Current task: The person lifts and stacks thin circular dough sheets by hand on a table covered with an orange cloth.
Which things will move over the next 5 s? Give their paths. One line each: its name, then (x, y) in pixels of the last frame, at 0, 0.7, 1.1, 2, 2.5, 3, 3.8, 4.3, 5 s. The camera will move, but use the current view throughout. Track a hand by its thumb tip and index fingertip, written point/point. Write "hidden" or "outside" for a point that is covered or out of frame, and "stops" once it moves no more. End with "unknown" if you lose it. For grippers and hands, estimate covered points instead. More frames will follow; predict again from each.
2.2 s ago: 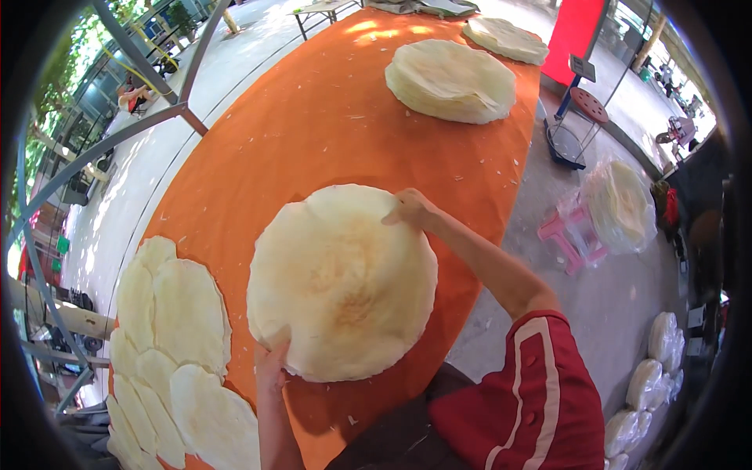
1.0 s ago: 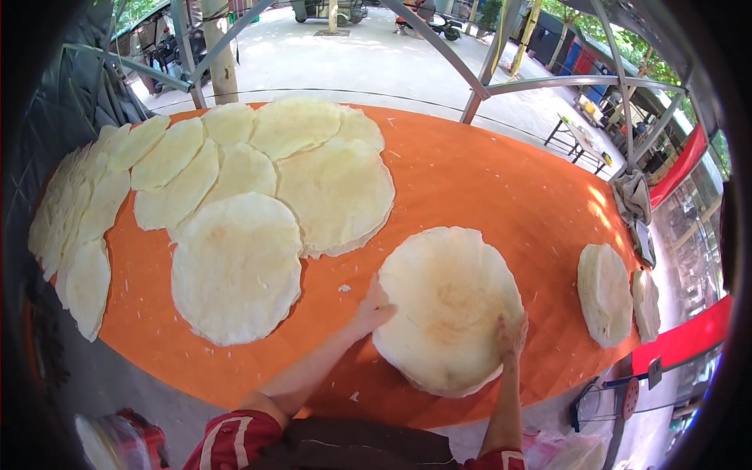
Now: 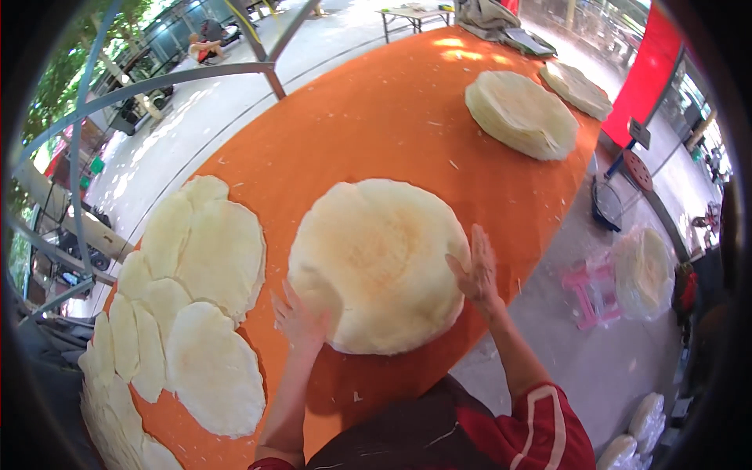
stack of browned dough sheets: (378, 266) (361, 272) (310, 316) stops
stack of pale dough sheets: (214, 369) (214, 369) (214, 369) (214, 369) (214, 369) (214, 369) (235, 423) (253, 418) (253, 418)
thin round dough sheet: (214, 367) (214, 367) (214, 367) (221, 385) (195, 271) (218, 353) (239, 419) (250, 418) (250, 418)
thin round dough sheet: (148, 352) (148, 352) (148, 352) (148, 352) (148, 352) (148, 352) (148, 352) (135, 374) (164, 397)
left hand: (320, 312)/(284, 283) (341, 260)/(321, 230) (229, 433)/(222, 433) (223, 442)/(215, 428) (236, 440)/(242, 442) (216, 451)/(221, 438) (213, 464)/(215, 459) (195, 463)/(200, 458) (191, 428)/(182, 416)
right hand: (452, 258)/(475, 228) (425, 289)/(426, 256) (313, 364)/(309, 362) (235, 444)/(218, 427) (130, 282)/(135, 278) (236, 426)/(226, 424) (194, 388)/(191, 379) (145, 365)/(150, 366) (197, 434)/(181, 415)

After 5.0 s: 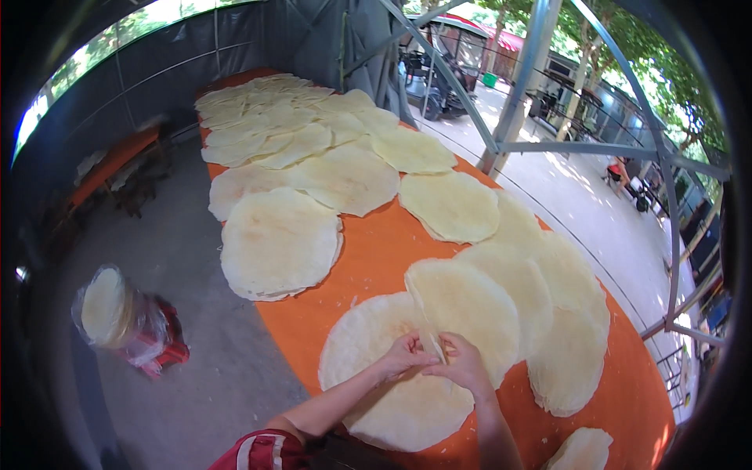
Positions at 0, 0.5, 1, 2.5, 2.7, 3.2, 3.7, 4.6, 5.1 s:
thin round dough sheet: (464, 315) (528, 295) (455, 305) (429, 363) (429, 363) hidden hidden hidden hidden
thin round dough sheet: (568, 356) (568, 356) (568, 356) (522, 407) (517, 407) (569, 388) (463, 321) (380, 369) (380, 369)
thin round dough sheet: (523, 286) (523, 286) (523, 286) (523, 286) (523, 286) (523, 286) (517, 287) (506, 288) (466, 322)
left hand: (436, 359)/(441, 338) (359, 358)/(358, 364) (359, 401)/(365, 394) (483, 418)/(498, 396) (481, 413)/(490, 396) (430, 365)/(434, 364) (340, 381)/(343, 379) (363, 404)/(363, 368) (427, 372)/(427, 347)
right hand: (427, 366)/(440, 336) (575, 273)/(581, 288) (437, 381)/(424, 362) (463, 437)/(491, 409) (464, 428)/(489, 405) (611, 388)/(602, 387) (430, 393)/(425, 375) (517, 323)/(517, 321) (447, 387)/(447, 389)

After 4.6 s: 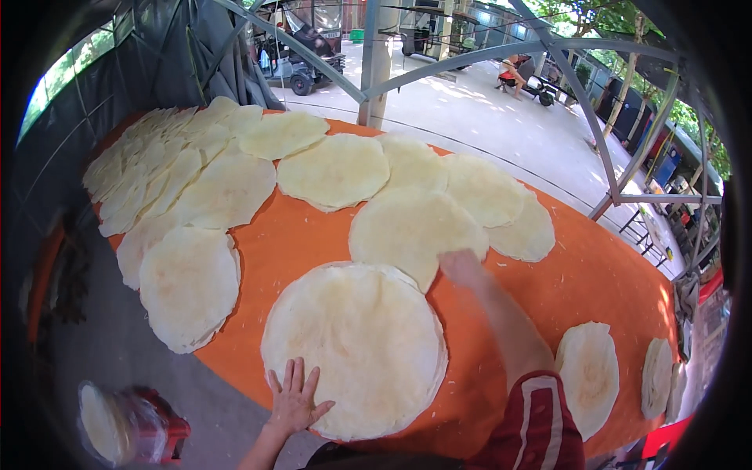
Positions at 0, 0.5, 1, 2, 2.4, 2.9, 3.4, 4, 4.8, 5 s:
stack of pale dough sheets: (355, 350) (355, 350) (355, 350) (355, 350) (355, 350) (339, 363) (345, 357) (379, 287) (430, 356) (451, 367)
thin round dough sheet: (417, 233) (375, 289) (383, 308) (403, 263) (346, 332) (350, 351) (351, 346) hidden hidden hidden
left hand: (333, 404)/(314, 371) (364, 356)/(357, 328) (364, 371)/(358, 331) (300, 405)/(302, 407) (293, 403)/(293, 405) (280, 376)/(264, 363) (286, 377)/(289, 365) (238, 326)/(254, 313) (328, 343)/(319, 323) (339, 365)/(326, 339)
right hand: (448, 260)/(447, 258) (393, 361)/(395, 362) (400, 377)/(399, 376) (345, 351)/(338, 345) (377, 390)/(369, 388) (363, 420)/(358, 418) (393, 419)/(387, 400) (462, 312)/(454, 266) (472, 375)/(476, 351) (493, 373)/(496, 350)

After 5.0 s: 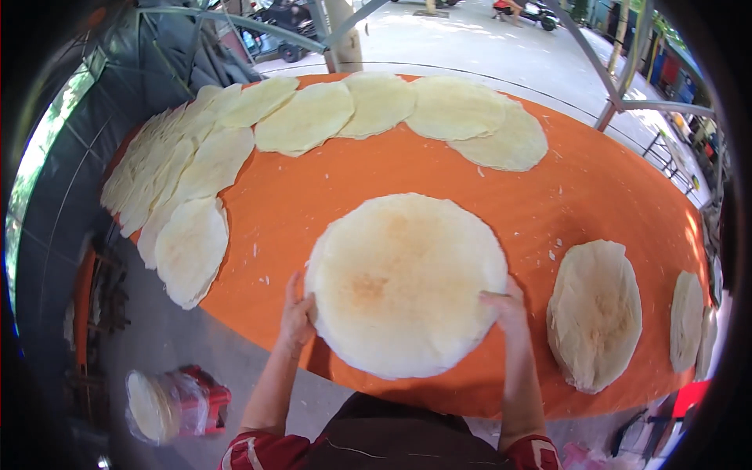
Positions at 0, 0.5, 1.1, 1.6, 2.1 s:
stack of pale dough sheets: (405, 286) (402, 286) (462, 264) (621, 315) (620, 308)
left hand: (311, 295)/(299, 272) (337, 304)/(337, 304) (339, 260)/(332, 231) (551, 293)/(548, 270) (549, 280)/(545, 260)
right hand: (478, 297)/(483, 271) (488, 294)/(487, 272) (499, 277)/(514, 232) (628, 343)/(636, 321) (592, 349)/(611, 324)

